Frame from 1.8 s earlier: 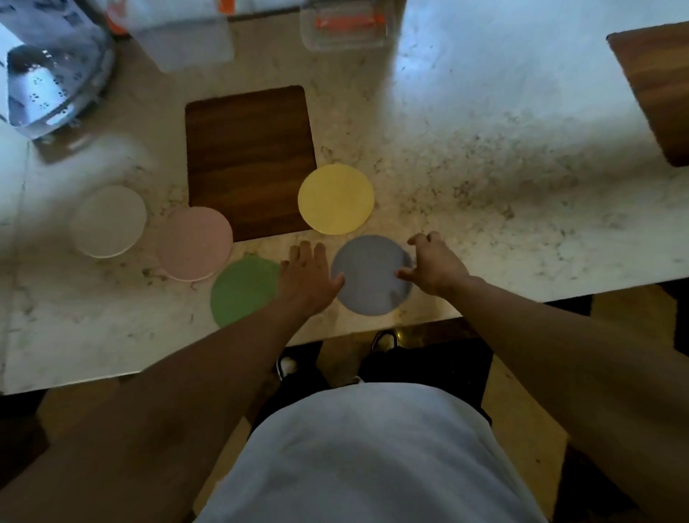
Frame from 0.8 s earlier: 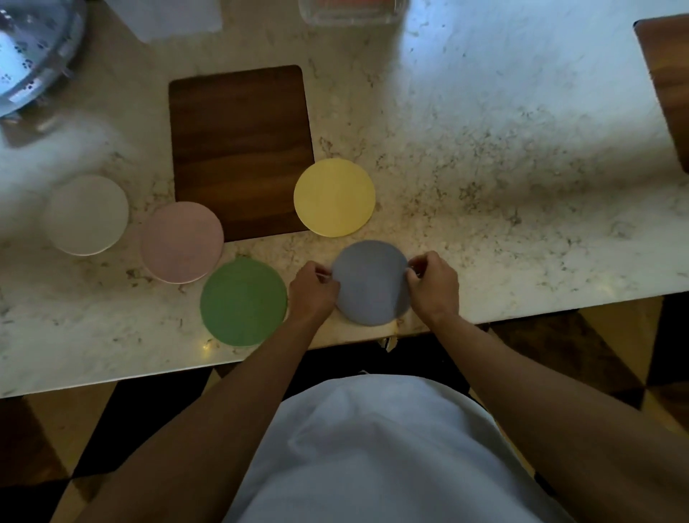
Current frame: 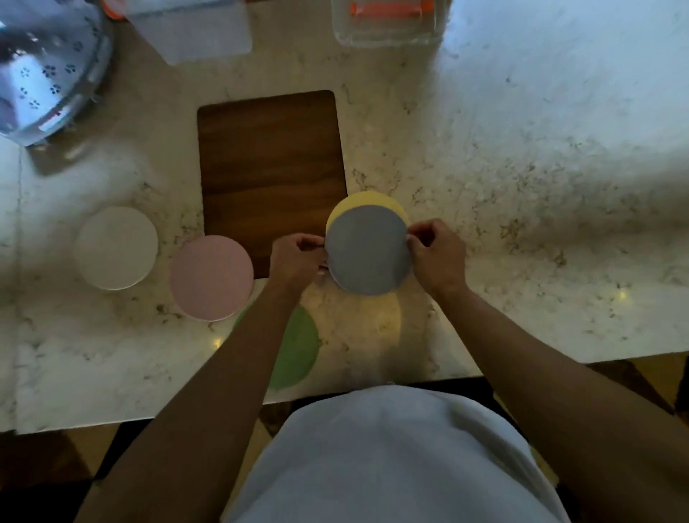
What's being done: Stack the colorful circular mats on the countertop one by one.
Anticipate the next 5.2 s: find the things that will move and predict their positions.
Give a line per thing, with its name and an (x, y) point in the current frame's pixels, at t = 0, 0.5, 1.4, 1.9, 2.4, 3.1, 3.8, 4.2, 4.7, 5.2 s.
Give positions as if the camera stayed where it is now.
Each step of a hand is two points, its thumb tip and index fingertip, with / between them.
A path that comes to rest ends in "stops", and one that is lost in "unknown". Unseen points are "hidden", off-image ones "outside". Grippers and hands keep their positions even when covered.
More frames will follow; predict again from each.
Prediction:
blue-grey round mat: (368, 250) (369, 232) (367, 234) (367, 234) (366, 233) (367, 234) (341, 270) (308, 316) (278, 330) (275, 340)
left hand: (327, 251)/(324, 246) (331, 229)/(328, 227) (323, 227)/(328, 233) (325, 232)/(330, 235) (328, 228)/(324, 238) (333, 223)/(325, 218) (308, 270)/(304, 271) (270, 325)/(271, 330) (232, 340)/(231, 341) (228, 348)/(228, 343)
right hand: (410, 236)/(409, 233) (410, 215)/(408, 212) (407, 217)/(407, 216) (405, 215)/(406, 215) (406, 217)/(404, 219) (407, 219)/(401, 226) (377, 252)/(379, 266) (341, 292)/(348, 304) (312, 309)/(317, 319) (310, 323)/(310, 338)

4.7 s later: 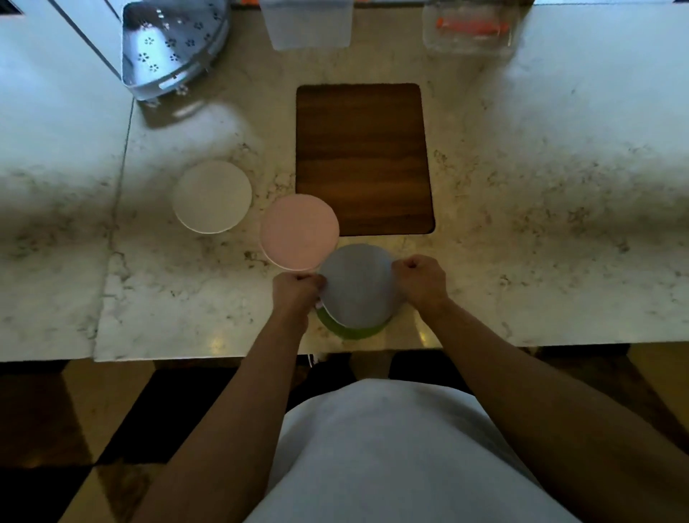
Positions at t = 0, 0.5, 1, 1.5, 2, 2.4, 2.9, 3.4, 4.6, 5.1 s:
blue-grey round mat: (358, 286) (352, 295) (351, 296) (353, 295) (353, 295) (354, 294) (349, 290) (302, 247) (296, 227) (295, 227)
left hand: (322, 285)/(322, 285) (314, 295)/(313, 291) (312, 294)/(315, 291) (312, 294)/(313, 298) (313, 295)/(313, 301) (321, 293)/(315, 299) (314, 282)/(312, 292) (264, 243)/(268, 254) (258, 230)/(260, 238) (255, 229)/(263, 234)
right hand: (398, 265)/(399, 277) (392, 280)/(394, 292) (394, 285)/(395, 285) (394, 282)/(393, 285) (396, 283)/(397, 301) (390, 280)/(395, 285) (378, 266)/(378, 268) (334, 226)/(333, 227) (332, 207)/(337, 210) (330, 208)/(330, 223)

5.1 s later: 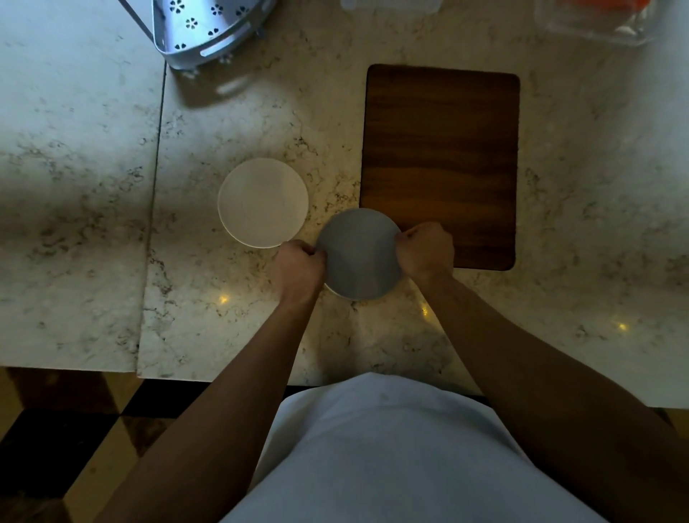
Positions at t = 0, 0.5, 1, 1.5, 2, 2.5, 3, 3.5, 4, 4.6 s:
blue-grey round mat: (361, 253) (366, 259) (359, 275) (292, 238) (256, 203) (256, 201) (259, 202) (258, 202) (257, 202) (253, 203)
left hand: (316, 255)/(324, 260) (332, 247)/(326, 258) (324, 248)/(324, 267) (254, 210)/(252, 227) (219, 195)/(218, 191) (220, 195)/(220, 195) (219, 200)/(217, 208) (215, 201)/(218, 204) (221, 203)/(220, 205) (224, 188)/(223, 186)
right hand: (401, 233)/(400, 251) (405, 245)/(406, 265) (400, 255)/(402, 272) (330, 222)/(334, 222) (296, 186)/(301, 186) (294, 186)/(298, 188) (302, 189)/(302, 197) (307, 191)/(296, 206) (308, 196)/(295, 213) (298, 199)/(292, 213)

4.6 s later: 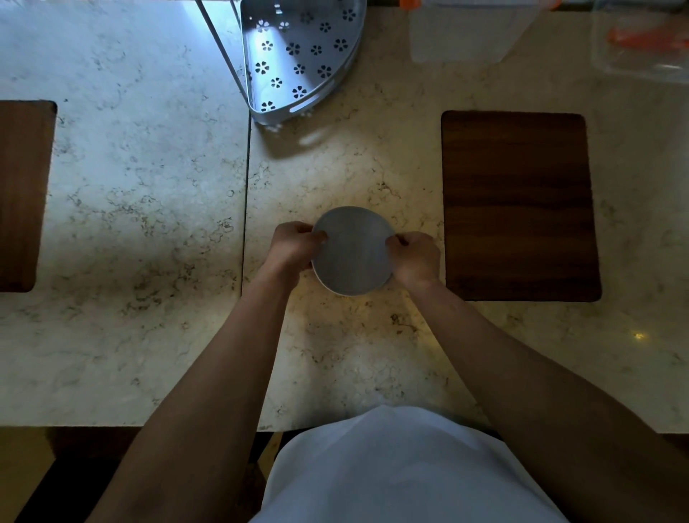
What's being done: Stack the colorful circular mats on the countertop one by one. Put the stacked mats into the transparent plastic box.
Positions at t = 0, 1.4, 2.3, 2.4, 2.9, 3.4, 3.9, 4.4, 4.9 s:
blue-grey round mat: (352, 250) (503, 266) (520, 98) (523, 53) outside outside outside stops
left hand: (323, 236)/(323, 235) (474, 252)/(466, 258) (486, 67)/(476, 71) (487, 25)/(476, 29) outside outside outside outside outside
right hand: (393, 243)/(396, 259) (547, 238)/(539, 249) (572, 67)/(570, 67) (578, 26)/(575, 26) outside outside outside outside outside

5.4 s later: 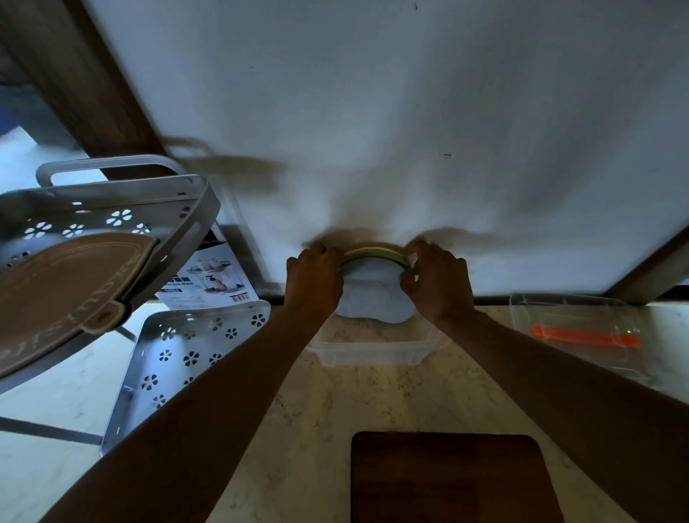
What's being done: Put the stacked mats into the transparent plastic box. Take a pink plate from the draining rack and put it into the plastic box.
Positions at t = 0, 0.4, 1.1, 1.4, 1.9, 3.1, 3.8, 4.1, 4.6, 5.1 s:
blue-grey round mat: (375, 290) (374, 291) (373, 286) (371, 295) (374, 290) (375, 293) (369, 322) stops
left hand: (340, 269)/(338, 257) (331, 269)/(336, 262) (327, 274)/(330, 265) (322, 270)/(329, 262) (332, 284)/(332, 265) (338, 268)/(336, 259) (339, 296)/(322, 258) (275, 352)/(269, 301) outside (20, 364)/(43, 319)
right hand: (404, 271)/(408, 255) (405, 273)/(407, 261) (401, 269)/(402, 261) (401, 268)/(402, 261) (404, 272)/(408, 265) (400, 265)/(405, 256) (385, 294)/(396, 256) (301, 304)/(317, 262) (16, 348)/(148, 315) (75, 308)/(111, 323)

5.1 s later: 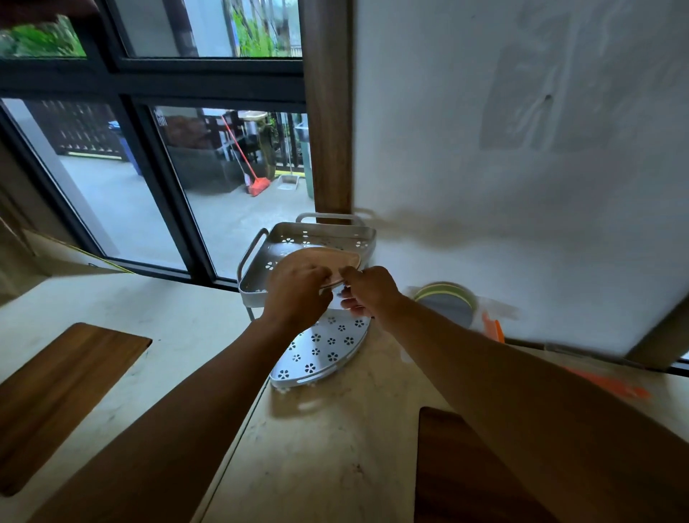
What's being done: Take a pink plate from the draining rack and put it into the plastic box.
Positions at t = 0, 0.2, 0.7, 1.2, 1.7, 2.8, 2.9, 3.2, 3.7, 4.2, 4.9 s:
pink plate with lettering: (318, 264) (318, 263) (354, 225) (440, 285) (484, 311) (446, 323) (445, 323) (444, 318) (441, 326) (440, 327) (443, 314)
left hand: (327, 285)/(331, 272) (329, 274)/(341, 272) (365, 259)/(370, 256) (436, 237)/(425, 231) (450, 279)/(444, 282) (424, 303)/(425, 302) (423, 302)/(424, 301) (423, 296)/(424, 296) (422, 301)/(424, 289) (425, 306)/(425, 287) (427, 292)/(430, 283)
right hand: (341, 271)/(344, 282) (345, 270)/(339, 275) (359, 228)/(358, 232) (461, 226)/(462, 240) (518, 270)/(508, 271) (463, 302)/(462, 301) (462, 301)/(460, 299) (462, 296)/(460, 294) (461, 309)/(464, 291) (462, 309)/(464, 293) (464, 300)/(464, 286)

